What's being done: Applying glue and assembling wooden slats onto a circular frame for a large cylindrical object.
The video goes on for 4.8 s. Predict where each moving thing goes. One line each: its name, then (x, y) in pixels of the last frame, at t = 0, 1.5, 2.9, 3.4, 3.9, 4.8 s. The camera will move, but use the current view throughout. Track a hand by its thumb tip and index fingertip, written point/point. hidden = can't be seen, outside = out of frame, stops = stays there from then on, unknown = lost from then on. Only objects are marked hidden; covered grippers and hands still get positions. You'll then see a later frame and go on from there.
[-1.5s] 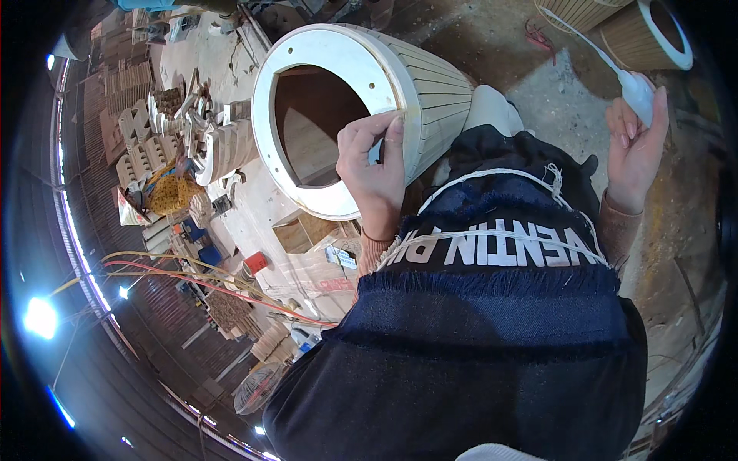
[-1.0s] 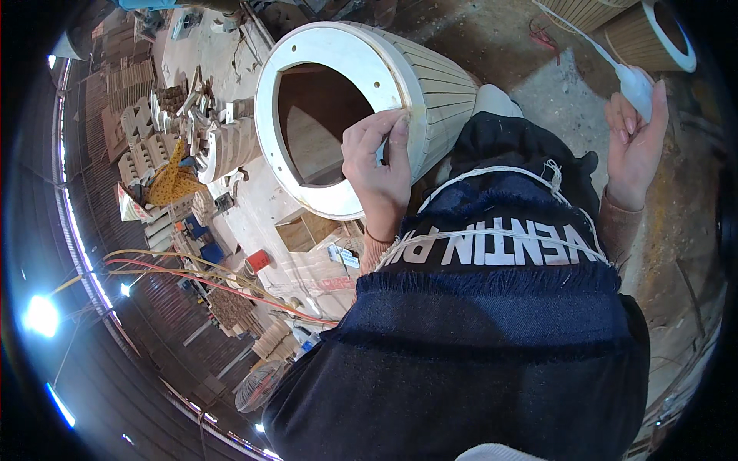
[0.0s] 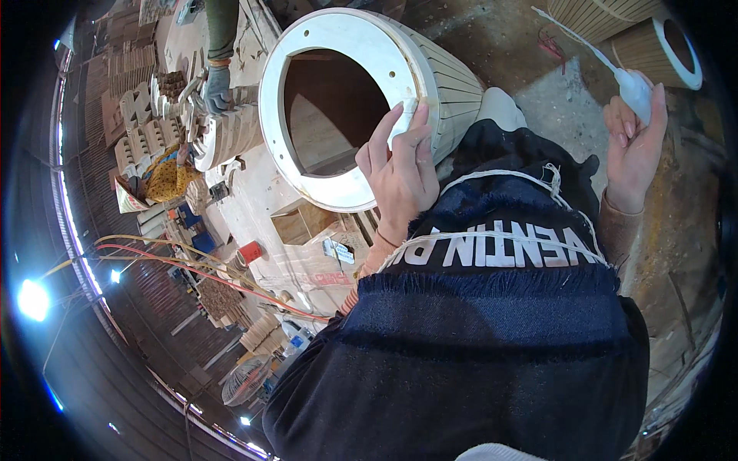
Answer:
white glue bottle with long nozzle: (635, 93) (640, 95) (634, 87) (626, 78) (630, 79) (611, 61)
left hand: (424, 139)/(426, 124) (423, 133)/(415, 105) (453, 164)/(424, 108) (460, 161)/(423, 114) (452, 163)/(414, 112) (319, 183)/(317, 180)
right hand: (657, 90)/(621, 66) (661, 93)/(626, 70) (657, 82)/(618, 63) (649, 71)/(609, 55) (653, 71)/(613, 55) (634, 50)/(590, 43)

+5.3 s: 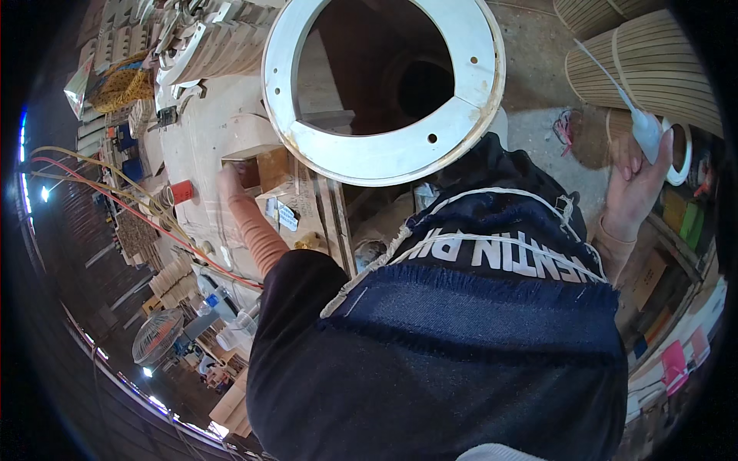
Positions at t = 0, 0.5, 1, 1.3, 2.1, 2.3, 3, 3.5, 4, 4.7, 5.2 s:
white glue bottle with long nozzle: (647, 134) (653, 138) (655, 142) (640, 130) (644, 171) (643, 167) (642, 168) (641, 165) (643, 168) (641, 165) (641, 162)
left hand: (233, 163)/(240, 165) (255, 144)/(263, 147) (240, 160)/(239, 165) (267, 125)/(261, 119) (463, 115)/(471, 104) (464, 113)/(471, 103) (473, 145)/(483, 105) (478, 152)/(484, 106) (484, 166)/(481, 106) (479, 174)/(475, 106) (483, 169)/(486, 103)
right hand: (671, 136)/(635, 111) (674, 142)/(643, 115) (673, 145)/(647, 122) (659, 133)/(634, 107) (662, 177)/(641, 152) (660, 172)/(641, 147) (660, 174)/(639, 148) (658, 171)/(637, 144) (662, 173)/(641, 149) (660, 170)/(638, 144) (659, 165)/(637, 139)

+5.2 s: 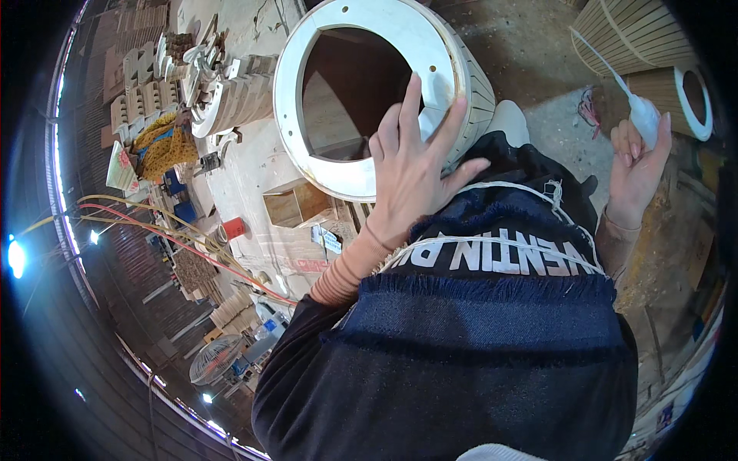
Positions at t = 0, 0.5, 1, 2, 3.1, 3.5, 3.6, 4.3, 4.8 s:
white glue bottle with long nozzle: (645, 120) (644, 110) (644, 100) (645, 84) (641, 108) (601, 95) (578, 105) (504, 128) (503, 119)
left hand: (480, 170)/(463, 106) (489, 187)/(480, 139) (268, 186)/(265, 191) (278, 192)/(279, 197) (446, 116)/(448, 105) (435, 115)/(432, 107) (419, 119)/(416, 113) (358, 140)/(354, 139) (358, 141)/(354, 139)

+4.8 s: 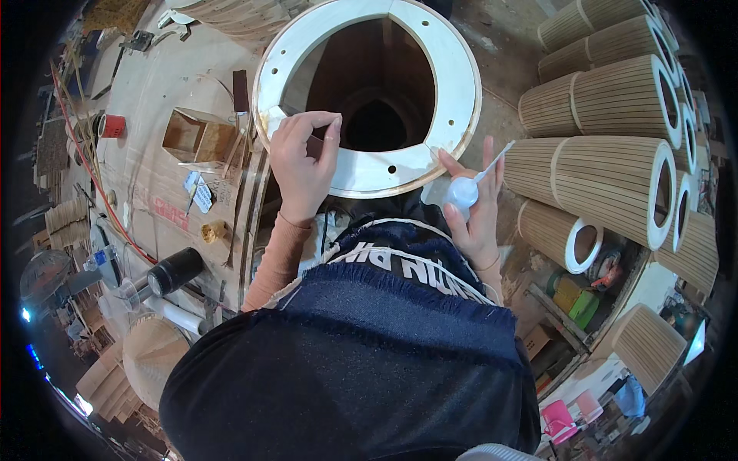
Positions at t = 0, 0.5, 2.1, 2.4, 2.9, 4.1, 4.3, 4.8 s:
white glue bottle with long nozzle: (464, 191) (466, 196) (524, 236) (524, 237) (524, 236) (518, 235) (525, 235) (567, 247)
left hand: (335, 127)/(334, 123) (339, 127)/(339, 123) (340, 126)/(339, 123) (341, 125)/(340, 123) (341, 126)/(340, 123) (339, 125)/(339, 121) (312, 120)/(312, 118) (189, 128)/(185, 132)
right hand: (448, 206)/(459, 174) (455, 207)/(465, 170) (515, 238)/(524, 218) (516, 236)/(525, 217) (516, 235)/(523, 216) (514, 233)/(518, 215) (519, 235)/(522, 215) (588, 260)/(568, 228)

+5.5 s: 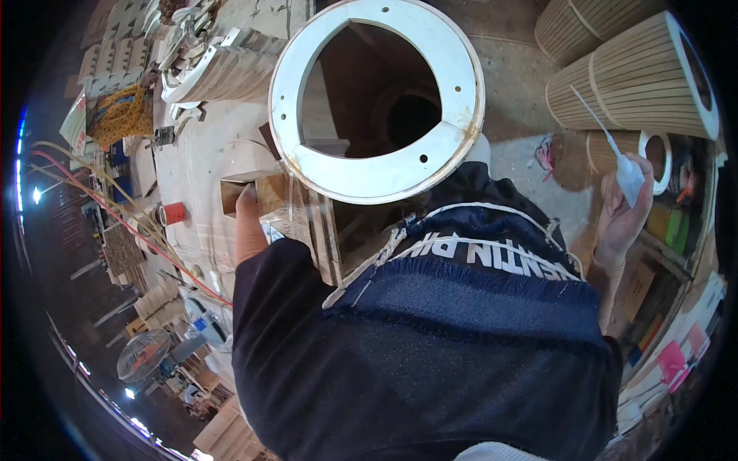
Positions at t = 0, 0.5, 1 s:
white glue bottle with long nozzle: (630, 179) (624, 173) (617, 188)
left hand: (253, 185)/(254, 187) (244, 186)/(246, 187) (409, 168)/(405, 163)
right hand: (653, 183)/(625, 153) (647, 177)/(617, 147) (640, 194)/(611, 162)

